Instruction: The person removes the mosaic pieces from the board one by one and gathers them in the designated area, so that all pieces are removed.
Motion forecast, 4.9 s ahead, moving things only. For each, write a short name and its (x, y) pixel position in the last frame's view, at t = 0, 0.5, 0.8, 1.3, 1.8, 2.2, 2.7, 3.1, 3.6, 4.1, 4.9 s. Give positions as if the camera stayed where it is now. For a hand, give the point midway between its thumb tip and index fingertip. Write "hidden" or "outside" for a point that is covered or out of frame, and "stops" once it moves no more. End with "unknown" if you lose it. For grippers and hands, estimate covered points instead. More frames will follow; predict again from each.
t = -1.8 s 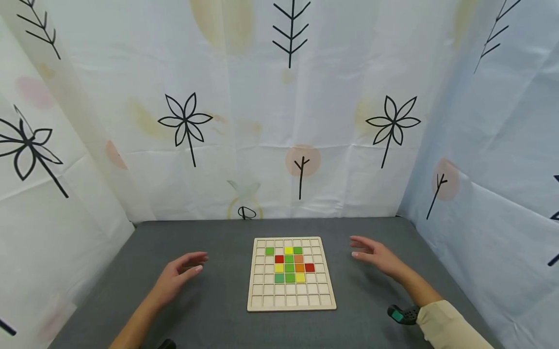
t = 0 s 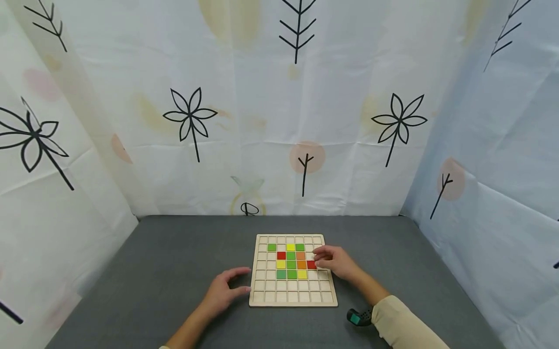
red square mosaic tile: (312, 265) (312, 265) (312, 265) (311, 264) (311, 264) (311, 265) (311, 265) (312, 264) (313, 264) (311, 264) (322, 250)
left hand: (249, 281) (253, 286) (254, 290) stops

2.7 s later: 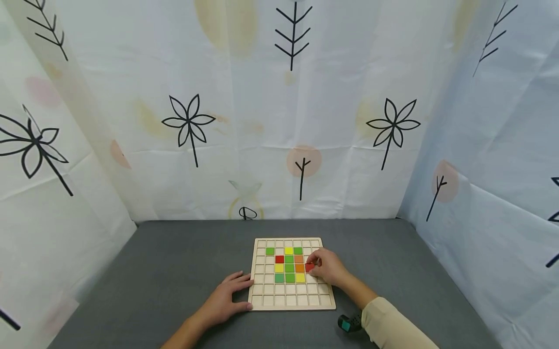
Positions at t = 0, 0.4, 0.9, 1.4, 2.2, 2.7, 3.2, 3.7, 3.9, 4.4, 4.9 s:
red square mosaic tile: (309, 268) (310, 267) (311, 267) (309, 266) (319, 252) (329, 250) (335, 249) stops
right hand: (308, 271) (308, 270) (308, 269) (307, 269) (318, 255) (328, 253) (334, 252) (337, 249) stops

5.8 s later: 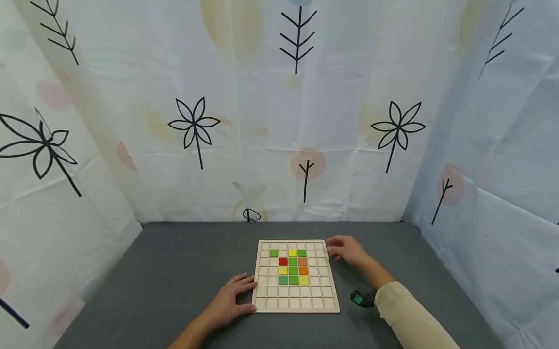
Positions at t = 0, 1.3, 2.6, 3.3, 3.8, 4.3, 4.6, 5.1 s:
green square mosaic tile: (301, 253) (301, 253) (301, 252) (301, 251) (302, 252) (307, 252) (312, 252) (324, 251)
right hand: (327, 247) (305, 251) (300, 254) (299, 253) (299, 254) (304, 255) (310, 255) (323, 253)

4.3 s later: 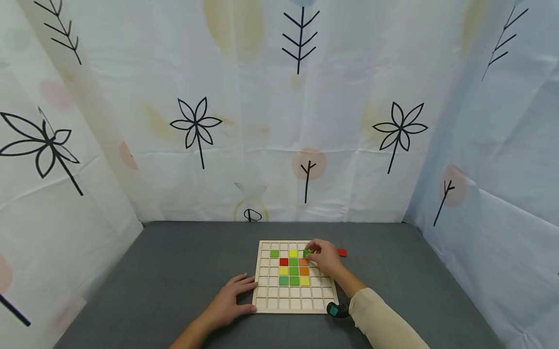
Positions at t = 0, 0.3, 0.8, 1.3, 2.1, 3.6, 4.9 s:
green square mosaic tile: (307, 253) (313, 253) (325, 252) (339, 251) (352, 253) stops
right hand: (304, 255) (311, 255) (324, 254) (338, 253) (352, 255) (351, 253) (316, 252)

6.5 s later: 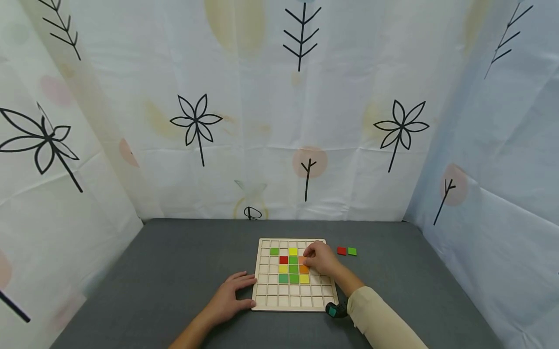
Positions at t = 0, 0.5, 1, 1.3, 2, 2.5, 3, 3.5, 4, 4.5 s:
light orange square mosaic tile: (302, 260) (303, 259) (304, 260) (306, 258) (321, 254) (334, 257) (340, 258) stops
right hand: (302, 262) (302, 260) (301, 261) (304, 260) (319, 257) (333, 259) (339, 260) (341, 260) (340, 260) (337, 256)

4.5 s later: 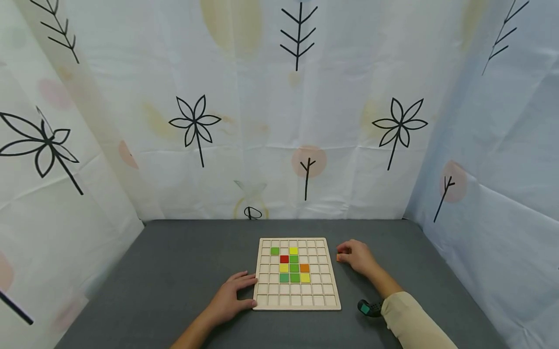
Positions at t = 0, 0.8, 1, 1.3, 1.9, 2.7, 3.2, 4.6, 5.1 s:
orange square mosaic tile: (305, 269) (305, 269) (305, 269) (305, 269) (305, 269) (303, 267) (304, 267) (312, 261) (325, 256)
right hand: (337, 255) (324, 252) (319, 253) (311, 257) (304, 266) (301, 270) (301, 269) (309, 265) (322, 257)

